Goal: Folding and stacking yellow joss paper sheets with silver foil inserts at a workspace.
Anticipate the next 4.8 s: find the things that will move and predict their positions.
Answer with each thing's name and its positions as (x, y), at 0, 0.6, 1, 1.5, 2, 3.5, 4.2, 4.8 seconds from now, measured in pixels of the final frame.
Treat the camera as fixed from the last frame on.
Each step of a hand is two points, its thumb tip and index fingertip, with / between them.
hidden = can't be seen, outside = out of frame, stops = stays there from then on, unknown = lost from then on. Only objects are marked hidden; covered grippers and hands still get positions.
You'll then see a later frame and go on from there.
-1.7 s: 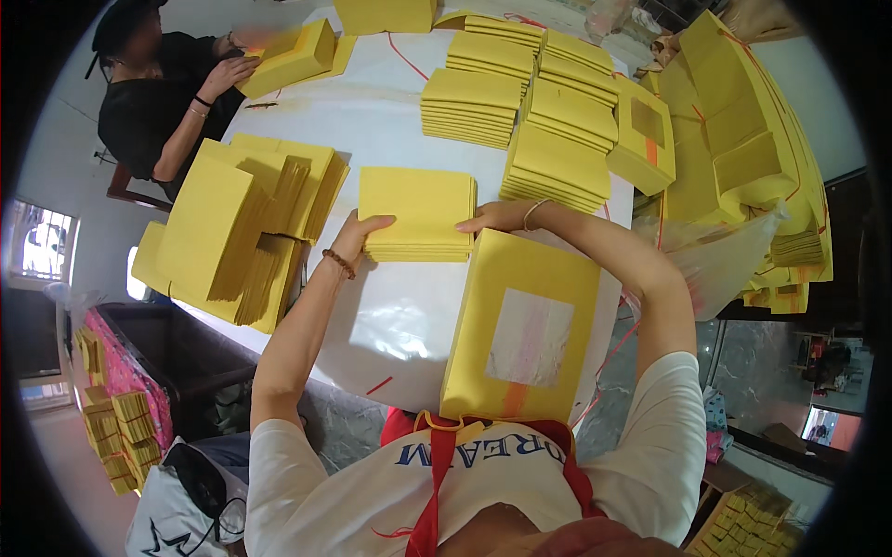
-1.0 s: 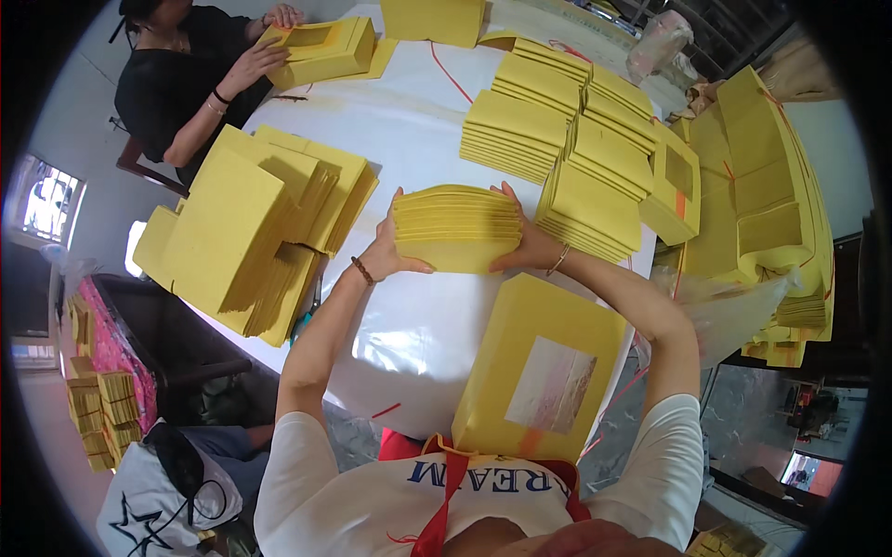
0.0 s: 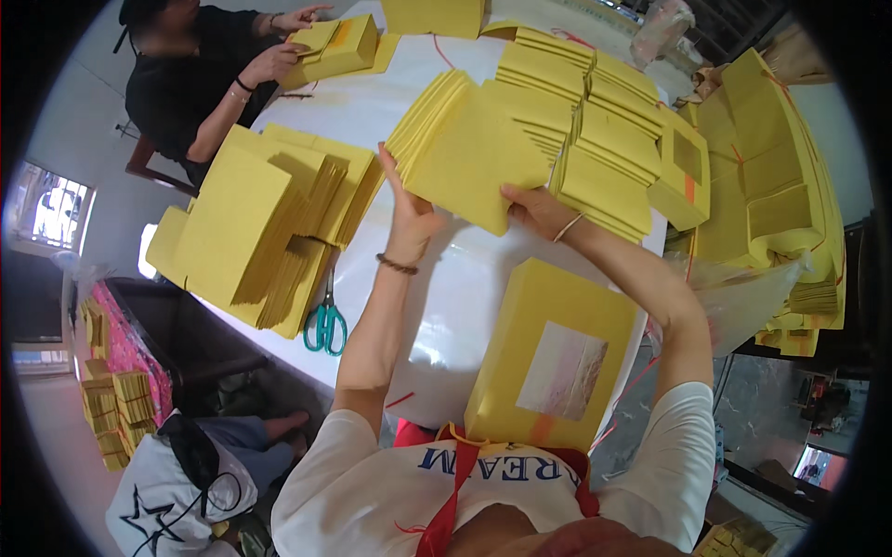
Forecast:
stack of folded yellow joss paper: (467, 153) (466, 205) (480, 213) (476, 188) (494, 170) (483, 170) stops
thick stack of unfolded silver-foil joss sheets: (553, 362) (553, 362) (553, 362) (553, 362) (553, 362) (547, 348) (555, 361) (565, 402)
left hand: (456, 201)/(383, 144) (462, 244)/(421, 169) (473, 261)/(437, 178) (471, 191)/(465, 170) (493, 163)/(468, 176) (469, 254)/(494, 256) (502, 316)/(518, 315) (512, 454)/(532, 437)
right hand: (498, 185)/(490, 170) (492, 244)/(494, 152) (503, 256)/(497, 175) (536, 153)/(513, 157) (645, 191)/(628, 183) (607, 349)/(597, 325) (593, 369)/(590, 340) (601, 436)/(581, 415)

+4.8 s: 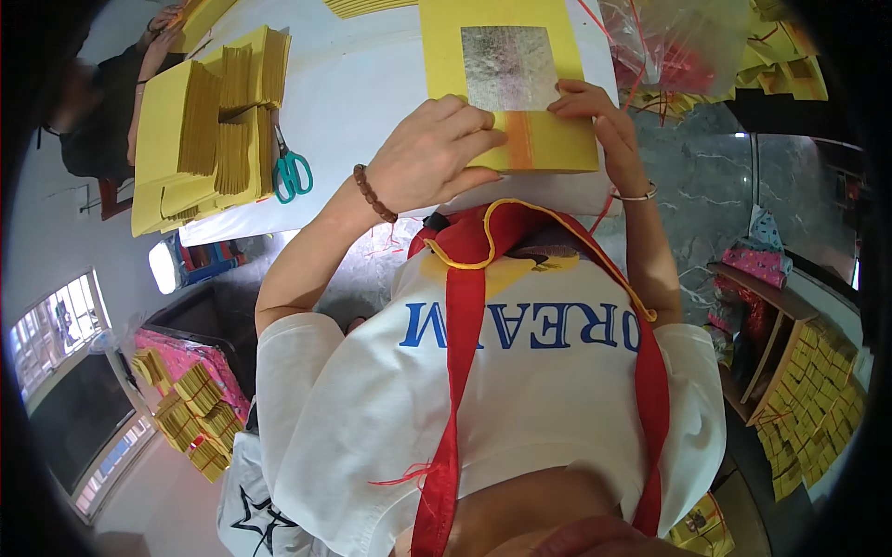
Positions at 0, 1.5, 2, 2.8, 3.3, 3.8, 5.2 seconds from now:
small bunch of yellow joss sheets: (507, 70) (511, 77) (504, 115) (502, 82) (499, 77) (502, 81) (370, 41)
left hand: (491, 171)/(501, 138) (462, 150)/(489, 99) (440, 150)/(455, 128) (447, 85)/(446, 88) (422, 58)/(398, 45) (520, 114)/(515, 68) (363, 55)/(372, 27)
right hand: (593, 120)/(560, 113) (570, 123)/(559, 104) (571, 167)/(564, 146) (563, 95)/(565, 71) (561, 90)/(566, 67) (560, 97)/(564, 73) (562, 128)/(555, 92)

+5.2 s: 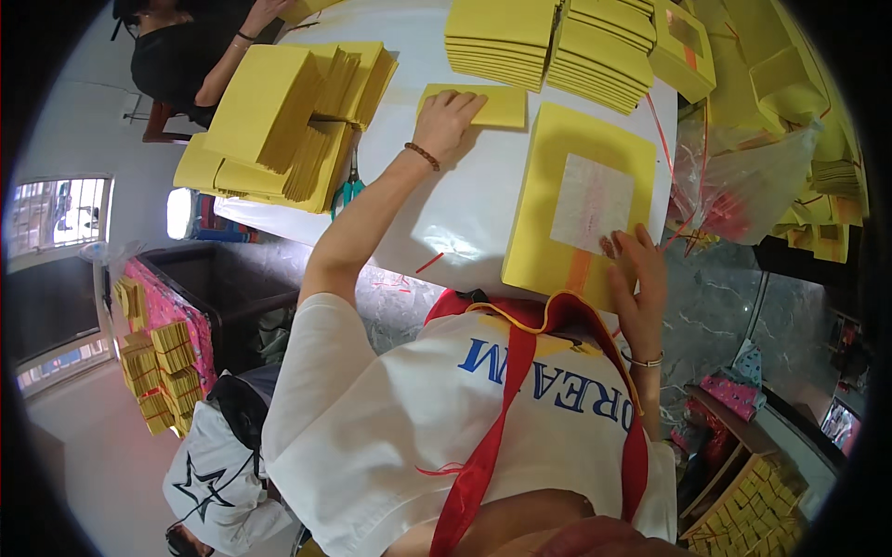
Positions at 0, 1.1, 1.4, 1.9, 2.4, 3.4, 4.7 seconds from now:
left hand: (463, 118)/(483, 96) (549, 272)/(568, 249) (548, 289)/(564, 266) (557, 266)/(556, 260) (557, 259)/(555, 257) (556, 256)/(553, 257) (545, 211)/(539, 213)
right hand: (613, 269)/(620, 238) (615, 263)/(612, 247) (625, 258)/(612, 242) (660, 250)/(621, 235) (678, 250)/(622, 231) (681, 255)/(624, 231) (626, 261)/(634, 234)

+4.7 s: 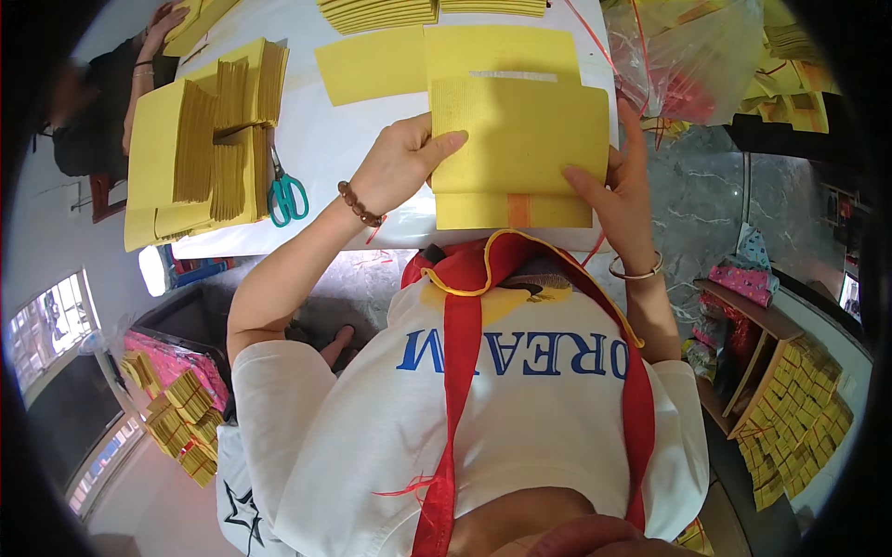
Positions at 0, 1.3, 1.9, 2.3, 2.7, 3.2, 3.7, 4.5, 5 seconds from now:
small bunch of yellow joss sheets: (519, 136) (514, 128) (513, 111) (357, 62) (377, 65) (373, 61) (370, 79) stops
left hand: (461, 136)/(461, 141) (520, 189)/(535, 133) (523, 154)/(534, 111) (370, 90)/(381, 54) (388, 93)/(406, 61) (373, 76)/(390, 44) (488, 218)/(498, 198) (490, 189)/(485, 191) (489, 183)/(486, 191)
right hand: (573, 163)/(575, 131) (527, 216)/(541, 157) (673, 163)/(669, 113) (602, 175)/(597, 143) (589, 175)/(584, 152) (582, 169)/(568, 145) (579, 171)/(566, 144) (622, 177)/(565, 131) (573, 212)/(561, 142)

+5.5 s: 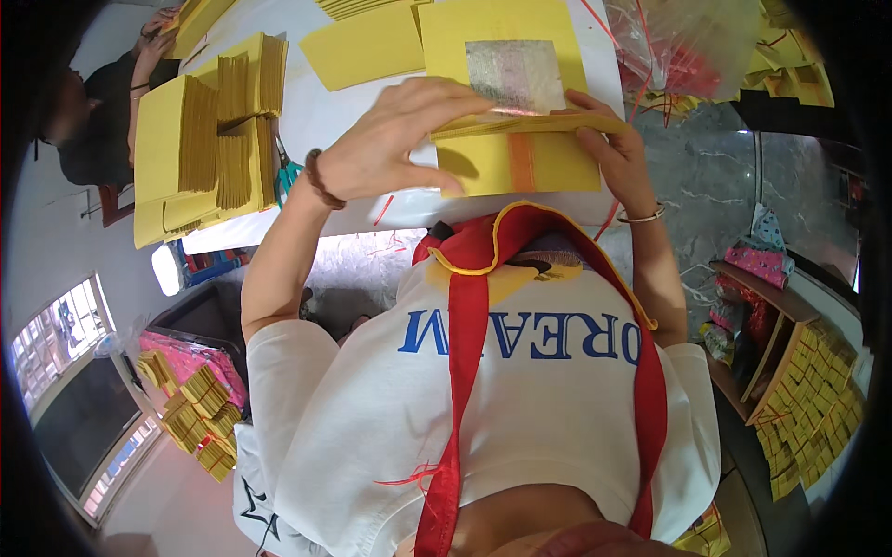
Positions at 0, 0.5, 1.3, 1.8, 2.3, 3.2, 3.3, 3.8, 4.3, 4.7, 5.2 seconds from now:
small bunch of yellow joss sheets: (362, 49) (362, 49) (362, 49) (362, 49) (362, 49) (362, 49) (362, 49) (308, 60) (346, 65) hidden hidden
small bunch of yellow joss sheets: (516, 91) (521, 145) (508, 99) (507, 103) (507, 104) (273, 94) (259, 96) (203, 82) (357, 33) (376, 45) (376, 43)
left hand: (463, 161)/(485, 107) (445, 179)/(459, 156) (452, 117)/(427, 69) (523, 143)/(532, 95) (523, 146)/(537, 99) (252, 79)/(260, 66) (243, 83)/(252, 66) (208, 94)/(216, 75) (366, 54)/(372, 23) (383, 71)/(394, 42) (361, 66)/(344, 49)
right hand: (574, 133)/(566, 113) (574, 190)/(570, 170) (564, 121)/(569, 92) (569, 133)/(575, 100) (572, 161)/(562, 106) (400, 178)/(384, 176) (417, 158)/(405, 155) (371, 107)/(377, 83) (362, 97)/(377, 71) (387, 100)/(398, 70) (397, 82)/(411, 56)

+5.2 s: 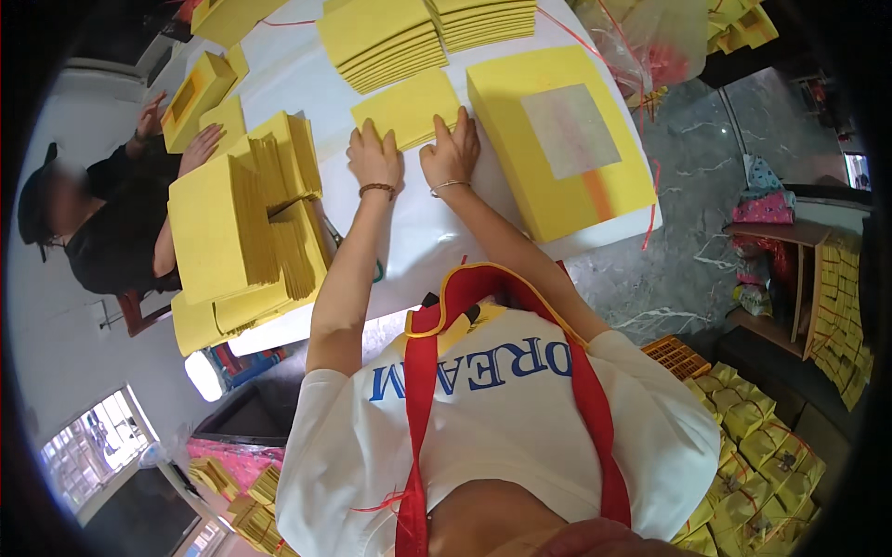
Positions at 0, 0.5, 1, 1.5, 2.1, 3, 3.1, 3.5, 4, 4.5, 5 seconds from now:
small bunch of yellow joss sheets: (406, 110) (411, 109) (423, 112) stops
left hand: (390, 136)/(367, 122) (415, 130)/(409, 103) (416, 130)/(417, 113) (408, 108)/(401, 105) (523, 120)/(522, 105) (576, 209)/(571, 200) (570, 207)/(567, 202) (566, 204)/(562, 205) (559, 185)/(556, 193) (523, 197)/(542, 162) (526, 184)/(511, 187)
right hand: (430, 147)/(437, 118) (432, 151)/(442, 119) (406, 264)/(386, 220) (589, 176)/(579, 133) (639, 160)/(629, 132) (624, 144)/(607, 150) (623, 141)/(605, 148) (628, 140)/(605, 151) (629, 156)/(605, 148) (626, 169)/(621, 147) (620, 164)/(610, 136)

